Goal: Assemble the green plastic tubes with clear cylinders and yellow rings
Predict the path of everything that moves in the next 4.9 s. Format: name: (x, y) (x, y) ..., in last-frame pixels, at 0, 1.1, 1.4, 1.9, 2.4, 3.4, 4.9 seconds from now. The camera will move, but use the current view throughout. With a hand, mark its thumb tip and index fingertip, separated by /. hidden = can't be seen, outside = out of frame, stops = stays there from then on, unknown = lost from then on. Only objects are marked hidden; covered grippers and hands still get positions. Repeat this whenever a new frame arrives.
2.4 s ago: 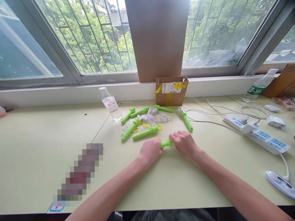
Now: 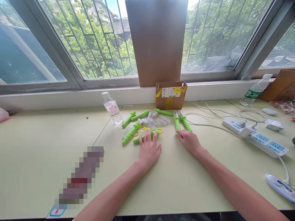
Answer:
green plastic tube: (146, 136) (149, 146) (149, 145) (148, 146) (150, 145) (152, 145) (153, 144)
yellow ring: (159, 131) (159, 131) (159, 132) (162, 135) (164, 136) (167, 142) (166, 140)
left hand: (159, 144)/(157, 134) (160, 144)/(159, 141) (159, 144)/(158, 140) (159, 144)/(158, 141) (160, 147)/(162, 142) (162, 147)/(164, 141) (163, 145)/(164, 139)
right hand: (178, 134)/(176, 133) (171, 141)/(167, 139) (167, 142)/(160, 138) (168, 143)/(163, 141) (169, 144)/(163, 142) (171, 144)/(165, 139) (169, 143)/(164, 137)

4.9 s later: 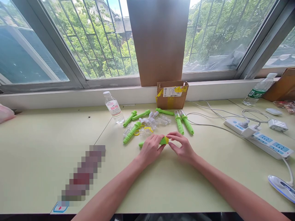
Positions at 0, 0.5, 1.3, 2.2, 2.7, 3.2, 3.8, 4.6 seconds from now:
green plastic tube: (153, 143) (155, 145) (157, 154) (157, 154) stops
left hand: (164, 144)/(165, 139) (165, 145)/(166, 136) (164, 138)/(167, 138) (165, 139)/(167, 138) (166, 139)/(166, 139) (167, 141)/(168, 140) (165, 137)/(167, 139) (163, 136)/(165, 140)
right hand: (170, 143)/(165, 137) (169, 143)/(165, 136) (166, 146)/(165, 140) (166, 146)/(168, 143) (165, 148)/(166, 141) (166, 148)/(162, 138) (166, 147)/(163, 140) (165, 149)/(164, 140)

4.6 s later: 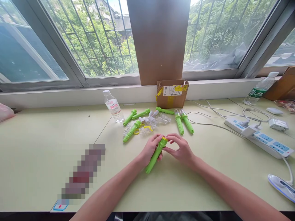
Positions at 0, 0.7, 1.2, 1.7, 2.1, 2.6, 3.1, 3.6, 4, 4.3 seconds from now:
green plastic tube: (156, 155) (157, 154) (158, 154) (158, 154) (166, 139) (166, 139) (164, 141) stops
yellow ring: (165, 139) (167, 139) (167, 139) (168, 139) (174, 132) stops
left hand: (163, 135)/(165, 139) (170, 144)/(169, 138) (168, 141)/(166, 137) (167, 139)/(166, 140) (168, 143)/(164, 143) (168, 141)/(163, 143) (166, 139)/(163, 142) (168, 143)/(162, 144) (166, 139)/(165, 144) (165, 139)/(165, 145)
right hand: (165, 148)/(164, 139) (167, 145)/(167, 141) (166, 146)/(169, 143) (166, 146)/(169, 141) (170, 139)/(175, 136) stops

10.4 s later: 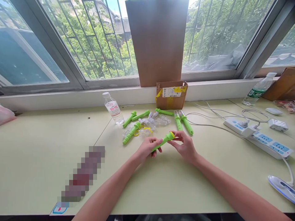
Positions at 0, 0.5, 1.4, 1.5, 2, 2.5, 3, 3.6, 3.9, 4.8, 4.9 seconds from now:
left hand: (163, 139)/(161, 146) (165, 140)/(162, 146) (164, 141)/(163, 148) (165, 141)/(163, 147) (163, 145)/(162, 142) (164, 143)/(164, 145) (163, 142)/(158, 139) (163, 139)/(158, 144) (162, 137)/(157, 144) stops

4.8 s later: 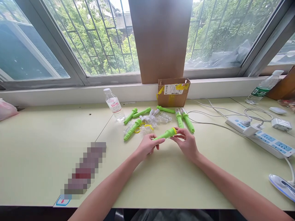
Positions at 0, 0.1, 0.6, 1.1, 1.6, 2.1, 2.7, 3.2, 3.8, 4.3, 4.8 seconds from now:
left hand: (165, 139)/(157, 143) (164, 138)/(157, 143) (163, 136)/(162, 146) (164, 137)/(162, 141) (163, 140)/(160, 137) (164, 139)/(160, 140) (164, 136)/(159, 142) (163, 135)/(159, 142) (162, 141)/(161, 139) stops

